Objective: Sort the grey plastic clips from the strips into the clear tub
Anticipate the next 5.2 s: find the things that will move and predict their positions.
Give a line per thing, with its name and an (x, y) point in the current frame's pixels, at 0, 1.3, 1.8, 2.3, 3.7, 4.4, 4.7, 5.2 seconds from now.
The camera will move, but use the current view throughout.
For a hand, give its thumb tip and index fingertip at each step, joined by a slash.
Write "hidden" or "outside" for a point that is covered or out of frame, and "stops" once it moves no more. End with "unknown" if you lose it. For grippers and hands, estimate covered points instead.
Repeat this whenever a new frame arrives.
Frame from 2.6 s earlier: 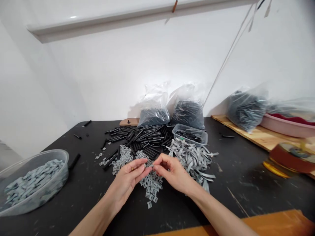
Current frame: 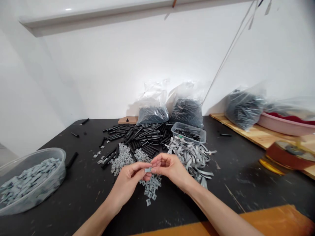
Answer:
grey plastic clip: (149, 170) (152, 175) (151, 176) (150, 177) (149, 169) stops
left hand: (149, 168)/(152, 166) (151, 173)/(150, 172) (153, 176)/(152, 175) (151, 175)/(149, 175) (150, 169)/(149, 172) (150, 171)/(150, 168) stops
right hand: (151, 170)/(152, 165) (154, 175)/(154, 173) (154, 178)/(154, 177) (151, 177)/(153, 175) (153, 174)/(152, 165) (152, 175)/(153, 172) (152, 172)/(154, 169) (151, 172)/(153, 169)

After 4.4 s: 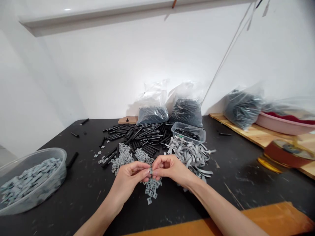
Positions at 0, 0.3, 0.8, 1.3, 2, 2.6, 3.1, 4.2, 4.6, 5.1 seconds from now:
left hand: (151, 170)/(151, 168) (151, 170)/(151, 168) (151, 171)/(152, 169) (152, 173)/(153, 172) (153, 173)/(154, 173) (151, 172)/(151, 171) (151, 170)/(147, 169) (112, 162)/(115, 159) (134, 173)/(136, 173) (142, 169)/(140, 170)
right hand: (153, 174)/(154, 171) (153, 172)/(154, 168) (152, 171)/(154, 168) (155, 174)/(155, 167) (155, 175)/(159, 167) (154, 176)/(157, 167) (151, 177)/(152, 172) (176, 161)/(171, 159) (174, 156)/(169, 155) (167, 156)/(167, 156)

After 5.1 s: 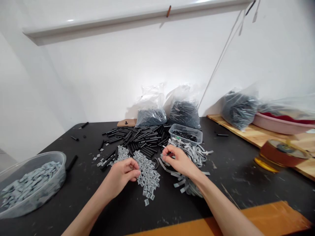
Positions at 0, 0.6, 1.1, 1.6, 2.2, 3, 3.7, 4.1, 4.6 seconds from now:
grey plastic clip: (139, 172) (147, 173) (149, 179) (149, 177) (148, 178) (149, 176) (149, 178) stops
grey fabric strip: (162, 158) (149, 173) hidden hidden hidden hidden hidden hidden (152, 180)
left hand: (140, 171)/(138, 172) (146, 172)/(147, 170) (149, 177)/(151, 177) (148, 174)/(150, 174) (148, 176)/(149, 174) (149, 175)/(149, 173) (149, 176)/(148, 175) (149, 175)/(149, 175) (150, 177)/(151, 177)
right hand: (164, 157)/(164, 158) (151, 175)/(151, 175) (152, 180)/(152, 173) (151, 176)/(152, 172) (154, 179)/(151, 180) (152, 175)/(152, 174) (152, 178)/(153, 176) (152, 178)/(152, 177) (151, 180)/(152, 180)

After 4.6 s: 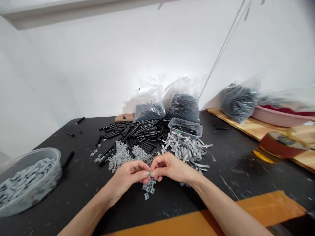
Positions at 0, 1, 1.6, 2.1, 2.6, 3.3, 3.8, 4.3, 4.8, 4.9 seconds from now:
grey plastic clip: (150, 174) (147, 166) (146, 165) (146, 168) (147, 165) (149, 167) stops
grey fabric strip: (152, 174) (141, 162) (147, 159) (147, 161) (147, 163) (146, 166) (147, 167) stops
left hand: (150, 172)/(150, 172) (143, 162)/(145, 158) (145, 165)/(144, 163) (146, 167)/(146, 163) (147, 166)/(145, 164) (147, 167)/(149, 165) (148, 166)/(150, 166) (148, 168)/(151, 167) (147, 166)/(145, 166) (145, 166)/(142, 165)
right hand: (151, 175)/(151, 174) (151, 167)/(150, 168) (148, 170)/(147, 170) (149, 169)/(147, 167) (148, 169)/(149, 159) (150, 169)/(151, 158) (150, 169)/(152, 160) (151, 171)/(153, 161) (151, 170)/(155, 159) (151, 171)/(155, 159)

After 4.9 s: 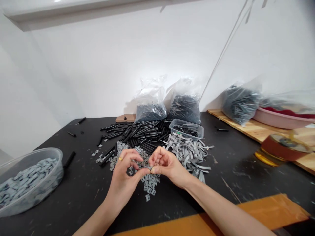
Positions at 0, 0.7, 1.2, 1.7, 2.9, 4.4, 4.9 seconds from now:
grey plastic clip: (151, 169) (147, 166) (145, 164) (145, 162) hidden hidden hidden
grey fabric strip: (150, 168) (147, 165) (145, 163) (144, 161) hidden hidden hidden
left hand: (147, 167)/(144, 166) (148, 169)/(147, 173) (144, 162)/(142, 166) (146, 162)/(143, 166) (109, 159)/(111, 154) (142, 164)/(145, 162) (147, 169)/(147, 169)
right hand: (152, 172)/(157, 160) (149, 169)/(150, 169) (148, 166)/(145, 164) (149, 162)/(150, 165) (164, 164)/(162, 166) (152, 169)/(153, 170) (150, 171)/(151, 172)

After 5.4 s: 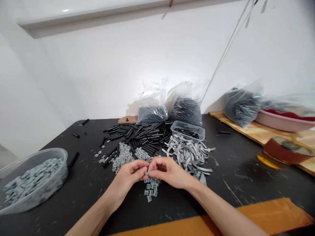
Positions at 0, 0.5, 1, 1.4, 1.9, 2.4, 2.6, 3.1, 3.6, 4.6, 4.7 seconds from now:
grey plastic clip: (147, 173) (148, 171) (148, 169) (148, 165) (150, 166) (151, 168) (150, 169) (148, 169) (151, 173) (152, 175) (153, 176)
grey fabric strip: (148, 173) (148, 170) (148, 167) (148, 165) (150, 166) (148, 167) (150, 169) (153, 169) (152, 172) (153, 175) (153, 175)
left hand: (149, 168)/(151, 165) (151, 171)/(150, 170) (149, 168)/(150, 165) (146, 163)/(146, 160) (150, 169)/(150, 159) (153, 171)/(152, 160) (150, 168)/(150, 160) (148, 167)/(147, 160) (150, 171)/(149, 166) (152, 174)/(148, 172) (153, 174)/(149, 172)
right hand: (150, 174)/(151, 174) (151, 168)/(151, 169) (151, 168)/(150, 169) (150, 166)/(152, 167) (154, 167)/(153, 167) (153, 169)/(155, 163) (153, 169)/(154, 164) (156, 171)/(151, 167) (155, 174)/(153, 173) (156, 179)/(155, 175) (156, 180)/(155, 176)

